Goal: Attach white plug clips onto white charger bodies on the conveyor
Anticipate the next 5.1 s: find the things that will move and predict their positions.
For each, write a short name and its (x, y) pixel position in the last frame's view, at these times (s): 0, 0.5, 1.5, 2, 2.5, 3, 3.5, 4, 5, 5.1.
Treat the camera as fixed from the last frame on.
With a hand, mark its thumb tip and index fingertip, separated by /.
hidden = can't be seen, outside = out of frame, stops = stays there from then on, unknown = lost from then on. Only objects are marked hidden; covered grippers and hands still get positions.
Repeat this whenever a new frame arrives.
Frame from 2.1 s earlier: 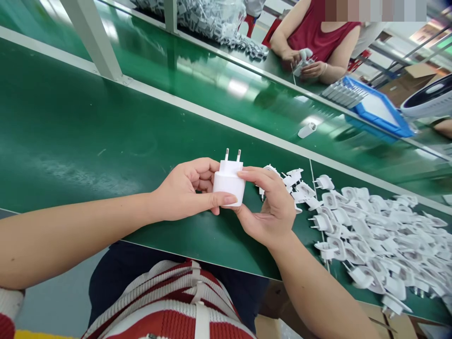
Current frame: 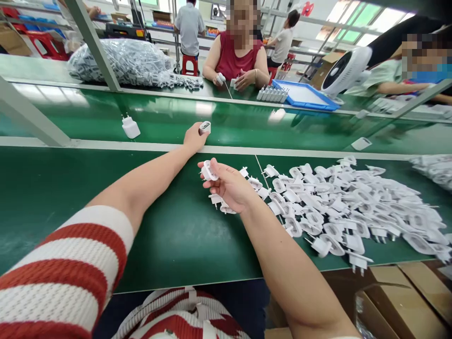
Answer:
white charger body: (205, 128) (175, 197) (169, 199) (166, 201) (168, 199) (169, 200) (170, 199) (165, 195) (161, 200) (161, 200)
white two-pin plug clip: (209, 170) (191, 200) (147, 205) (155, 196) (152, 202) (153, 203) (154, 202) (156, 192) (146, 183) (146, 184)
left hand: (207, 135)/(205, 128) (184, 197)/(185, 184) (176, 199)/(175, 198) (183, 205)/(179, 183) (184, 202)/(181, 195) (185, 202)/(182, 195) (184, 202)/(181, 195) (180, 198)/(182, 188) (148, 189)/(173, 187) (146, 187)/(172, 187)
right hand: (206, 161)/(200, 164) (198, 170)/(191, 179) (175, 193)/(184, 177) (186, 188)/(183, 175) (181, 191)/(175, 185) (182, 192)/(175, 188) (180, 192)/(174, 188) (177, 197)/(178, 172) (174, 209)/(169, 182) (173, 210)/(169, 183)

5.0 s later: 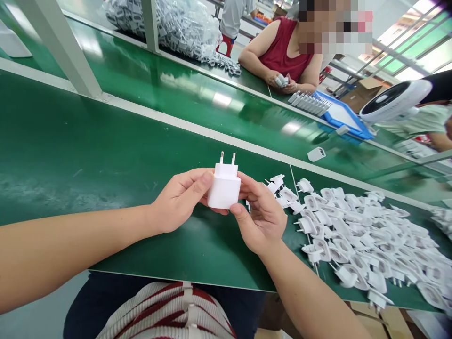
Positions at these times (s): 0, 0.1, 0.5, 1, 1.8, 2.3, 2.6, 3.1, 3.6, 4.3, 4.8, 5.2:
white charger body: (224, 192) (223, 193) (224, 189) (228, 193) (229, 186) (309, 161) (228, 95) (281, 75) stops
white two-pin plug clip: (226, 170) (226, 171) (228, 176) (232, 212) (233, 202) (332, 147) (232, 84) (292, 55) stops
white charger body: (316, 153) (316, 153) (316, 153) (316, 153) (316, 153) (316, 153) (316, 153) (316, 153) (270, 137) (228, 196) (217, 195) (216, 195)
white two-pin plug clip: hidden hidden hidden hidden hidden hidden hidden (292, 163) (305, 153) (239, 184) (227, 190) (226, 190)
left hand: (215, 176)/(234, 180) (211, 173)/(233, 180) (216, 180)/(236, 176) (217, 212)/(242, 177) (216, 198)/(242, 183) (224, 154)/(216, 145) (195, 110)/(188, 106) (259, 127)/(246, 99) (253, 143)/(244, 130) (225, 204)/(226, 191) stops
right hand: (230, 205)/(241, 175) (230, 206)/(241, 176) (228, 201)/(243, 177) (239, 197)/(241, 184) (234, 196)/(231, 173) (271, 169)/(271, 161) (276, 175)/(278, 167) (301, 148)/(285, 154) (310, 152)/(293, 153) (240, 186)/(239, 178) (226, 191)/(224, 184) (225, 190)/(224, 188)

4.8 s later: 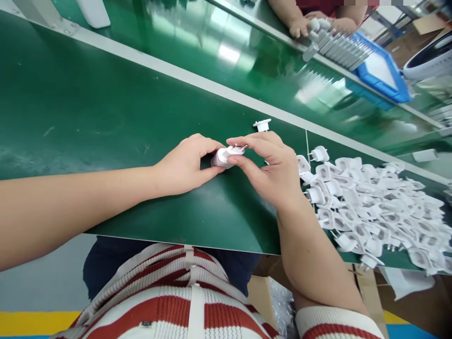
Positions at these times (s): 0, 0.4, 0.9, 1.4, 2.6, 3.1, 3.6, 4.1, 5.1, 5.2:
white charger body: (219, 159) (217, 159) (225, 151) (226, 145) (274, 66) (174, 35) (148, 27) stops
white two-pin plug clip: (232, 153) (230, 153) (231, 142) (237, 156) (203, 66) (165, 28) (144, 7) stops
white two-pin plug clip: (262, 125) (262, 125) (262, 125) (262, 125) (256, 126) (253, 129) (234, 135) (230, 147) (232, 154) (233, 154)
left hand: (225, 168)/(228, 158) (224, 168)/(228, 157) (232, 163)/(227, 154) (225, 158)/(236, 142) (228, 88)/(212, 83) unknown
right hand: (230, 155)/(227, 146) (229, 153)/(228, 151) (223, 159)/(228, 141) (238, 160)/(239, 140) (249, 146)/(251, 136) (261, 150)/(261, 133) (250, 146)/(241, 139) (253, 143)/(246, 137) (257, 150)/(265, 135) (258, 149)/(269, 134)

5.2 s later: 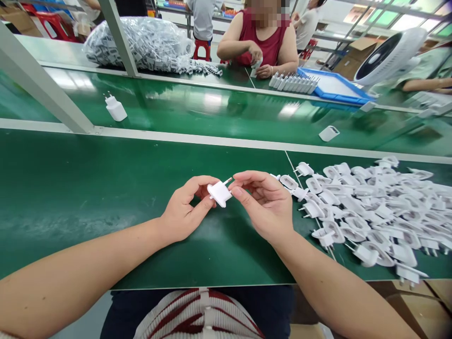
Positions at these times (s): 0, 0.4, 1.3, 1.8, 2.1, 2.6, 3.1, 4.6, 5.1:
white charger body: (328, 134) (328, 134) (328, 134) (328, 134) (328, 134) (328, 134) (328, 134) (207, 194) (208, 195)
left hand: (214, 197)/(219, 186) (218, 202)/(221, 182) (215, 200)/(220, 186) (220, 206)/(221, 187) (219, 198)/(223, 185) (212, 163)/(202, 152) (273, 136)/(262, 118) (220, 200)/(218, 193) (218, 200)/(216, 195)
right hand: (233, 189)/(236, 178) (236, 189)/(238, 182) (239, 193)/(243, 186) (239, 193)/(241, 187) (233, 188)/(232, 176) (222, 197)/(215, 188) (215, 204)/(215, 199) (223, 189)/(216, 185) (221, 189)/(213, 183)

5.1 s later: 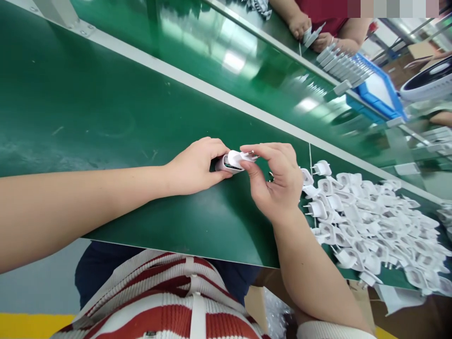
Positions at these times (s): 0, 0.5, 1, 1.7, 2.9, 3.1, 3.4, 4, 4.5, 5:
white charger body: (226, 164) (220, 164) (289, 168) hidden (309, 107) (277, 60) (250, 22) hidden hidden hidden
white two-pin plug clip: (239, 158) (230, 161) hidden hidden (299, 80) (271, 38) (247, 3) outside stops
left hand: (233, 174)/(231, 167) (232, 174)/(230, 167) (237, 172)/(236, 159) (256, 163)/(249, 152) (232, 111)/(217, 102) unknown
right hand: (246, 161)/(239, 151) (242, 159)/(233, 157) (242, 159)/(233, 156) (237, 187)/(273, 138) (265, 152)/(295, 136) (286, 153)/(300, 152) (273, 159)/(269, 146) (243, 154)/(246, 147) (248, 147)/(243, 148) (258, 170)/(241, 158)

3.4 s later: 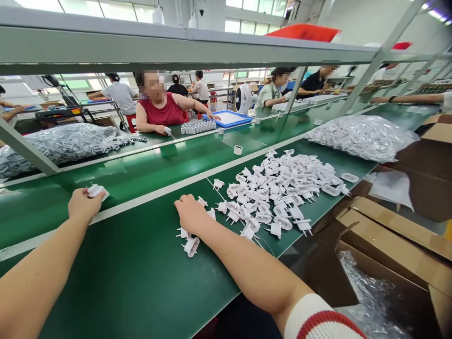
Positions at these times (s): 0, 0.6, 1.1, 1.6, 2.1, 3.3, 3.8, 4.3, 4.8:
white charger body: (100, 193) (14, 224) (14, 224) (14, 224) (14, 224) (14, 224) hidden hidden hidden
white two-pin plug clip: (93, 190) (51, 205) (51, 205) (51, 205) (51, 205) hidden hidden hidden hidden
white charger body: (238, 150) (238, 150) (238, 150) (238, 150) (238, 150) (238, 150) (182, 166) (122, 239) (143, 261)
white two-pin plug clip: hidden hidden (165, 228) (160, 235) (153, 243) (136, 273) (134, 269) (152, 224) (141, 242)
left hand: (109, 192)/(90, 196) (161, 259)/(141, 235) (169, 272)/(167, 247) (161, 265)/(163, 253) (148, 257)/(153, 249) (174, 178)/(169, 176) (185, 165)/(179, 164) (138, 230)/(139, 227) (146, 267)/(144, 248)
right hand: (184, 215)/(178, 209) (158, 234)/(161, 225) (151, 232)/(151, 233) (144, 252)/(125, 258) (136, 255)/(132, 232) (124, 285)/(125, 270) (116, 289)/(125, 266) (146, 224)/(146, 219) (141, 244)/(142, 235)

